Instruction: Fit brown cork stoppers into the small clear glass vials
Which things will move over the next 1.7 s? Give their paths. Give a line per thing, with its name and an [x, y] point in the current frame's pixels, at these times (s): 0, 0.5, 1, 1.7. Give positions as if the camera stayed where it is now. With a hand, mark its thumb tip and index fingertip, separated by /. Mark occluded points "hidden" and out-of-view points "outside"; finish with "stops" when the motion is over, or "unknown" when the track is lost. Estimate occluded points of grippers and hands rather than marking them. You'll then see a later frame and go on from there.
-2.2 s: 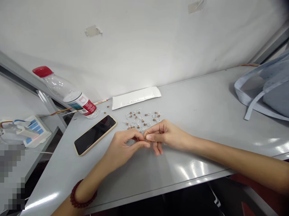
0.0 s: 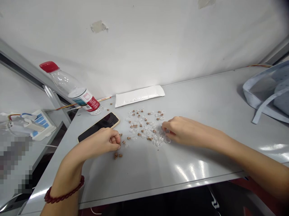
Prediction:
small clear glass vial: hidden [135, 138] [148, 137] hidden
brown cork stopper: hidden [159, 127] [152, 133] hidden
left hand: [118, 146]/[119, 148] [134, 138]/[131, 139] [148, 138]/[144, 137] [155, 145]/[160, 145]
right hand: [170, 133]/[174, 136] [164, 130]/[163, 134] [154, 136]/[151, 137] [149, 144]/[148, 148]

